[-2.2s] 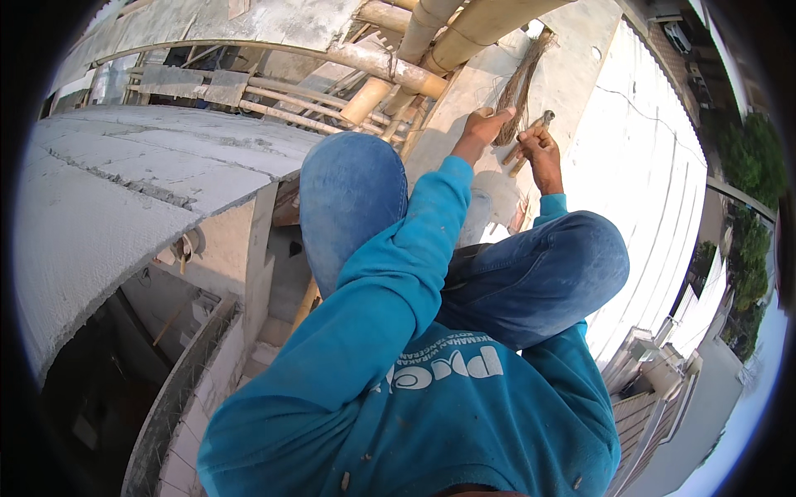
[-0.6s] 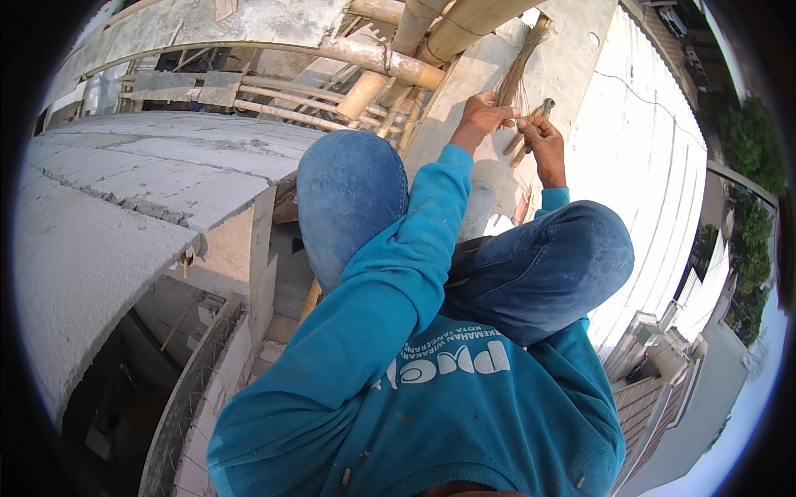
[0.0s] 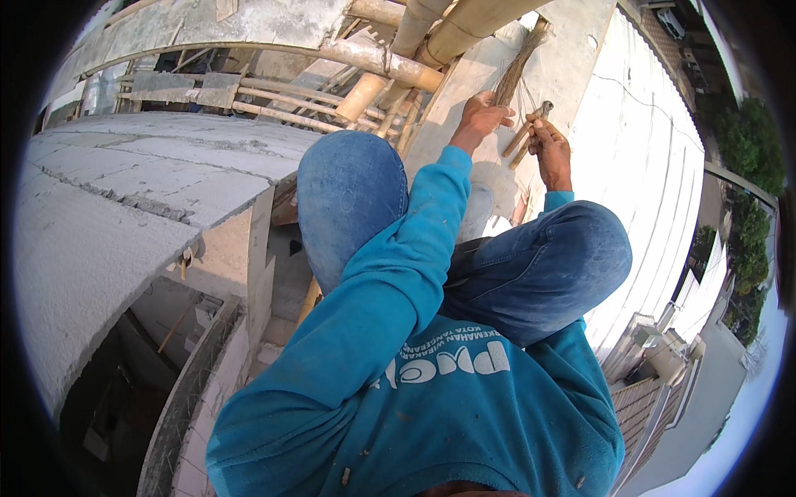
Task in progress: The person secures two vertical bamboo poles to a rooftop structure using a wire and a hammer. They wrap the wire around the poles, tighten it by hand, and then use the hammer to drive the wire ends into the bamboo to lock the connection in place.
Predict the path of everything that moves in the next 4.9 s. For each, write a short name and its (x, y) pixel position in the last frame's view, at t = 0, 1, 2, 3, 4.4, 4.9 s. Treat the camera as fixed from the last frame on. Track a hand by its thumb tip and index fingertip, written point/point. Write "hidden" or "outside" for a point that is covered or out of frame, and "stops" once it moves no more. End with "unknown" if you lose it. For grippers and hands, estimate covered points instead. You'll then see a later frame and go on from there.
thin strands of tie wire: (529, 99) (524, 103) (528, 104) (555, 175) hidden hidden
left hand: (512, 114)/(504, 104) (513, 96)/(511, 102) (504, 90)/(503, 103) (487, 89)/(488, 100) outside unknown
right hand: (537, 121)/(527, 121) (518, 121)/(518, 120) (527, 119)/(518, 126) (550, 234)/(540, 223) unknown

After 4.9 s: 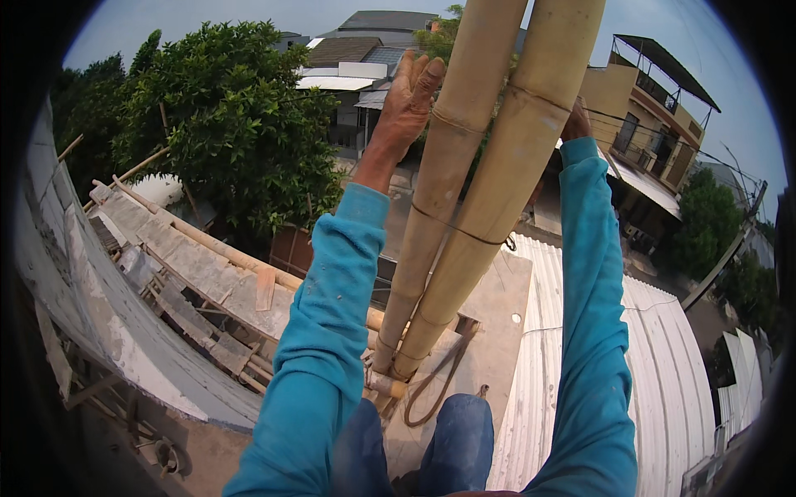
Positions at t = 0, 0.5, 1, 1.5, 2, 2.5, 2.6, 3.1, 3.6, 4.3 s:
thin strands of tie wire: (512, 77) (438, 48) (406, 50) (433, 39) (431, 41) (423, 39) (427, 39) (485, 31) (441, 17) (505, 33)
left hand: (436, 64)/(416, 57) (424, 39)/(439, 47) (419, 44)/(438, 54) (448, 41)/(448, 38) (447, 41)/(447, 37) (429, 41)/(433, 35) (436, 43)/(439, 35) (472, 44)/(466, 29) (443, 40)/(428, 36) (485, 61)/(503, 15)
right hand: (544, 87)/(533, 78) (538, 85)/(532, 78) (541, 92)/(536, 80) (600, 99)/(597, 101) (607, 108)/(606, 105) (607, 110)/(605, 106) (609, 111)/(606, 108) (605, 114)/(602, 112) (578, 105)/(577, 103) (559, 104)/(559, 101)

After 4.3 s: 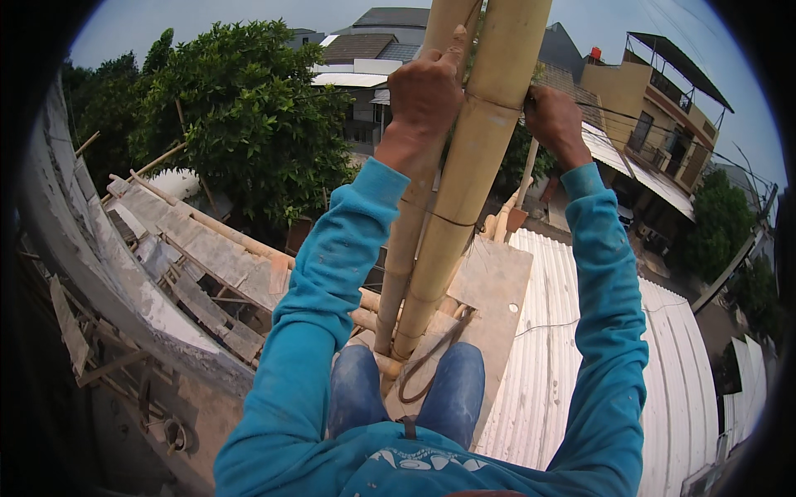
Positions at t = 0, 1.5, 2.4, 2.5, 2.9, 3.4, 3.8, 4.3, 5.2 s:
thin strands of tie wire: (470, 45) (461, 73) (462, 62) (470, 54) (463, 71) (466, 65) (461, 66) (533, 76) (538, 78)
left hand: (449, 72)/(461, 32) (432, 102)/(455, 66) (441, 77)/(451, 62) (452, 69)/(464, 55) (448, 81)/(454, 69) (440, 64)/(441, 48) (447, 66)/(432, 55) (457, 77)/(450, 73) (472, 64)/(470, 41)
right hand: (527, 103)/(529, 100) (527, 96)/(518, 87) (525, 91)/(519, 80) (523, 90)/(514, 81) (520, 85)/(514, 75) (512, 87)/(510, 78) (509, 88)/(508, 78) (533, 84)/(526, 72) (549, 80)/(542, 71)

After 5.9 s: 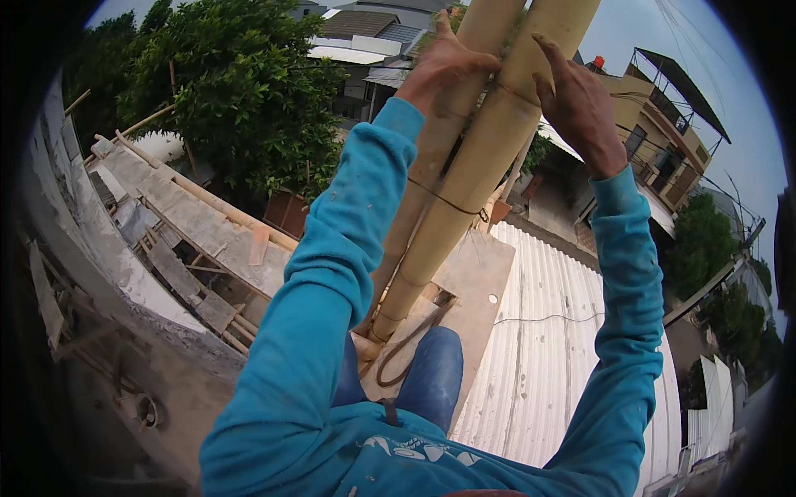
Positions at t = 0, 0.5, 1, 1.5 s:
thin strands of tie wire: (501, 62) (503, 55) (500, 51) (479, 49)
left hand: (495, 44)/(493, 19) (498, 48)/(495, 22) (496, 60)/(498, 36) (462, 20)/(481, 30)
right hand: (541, 79)/(540, 40) (526, 71)/(520, 30) (525, 66)/(518, 26) (522, 64)/(517, 26)

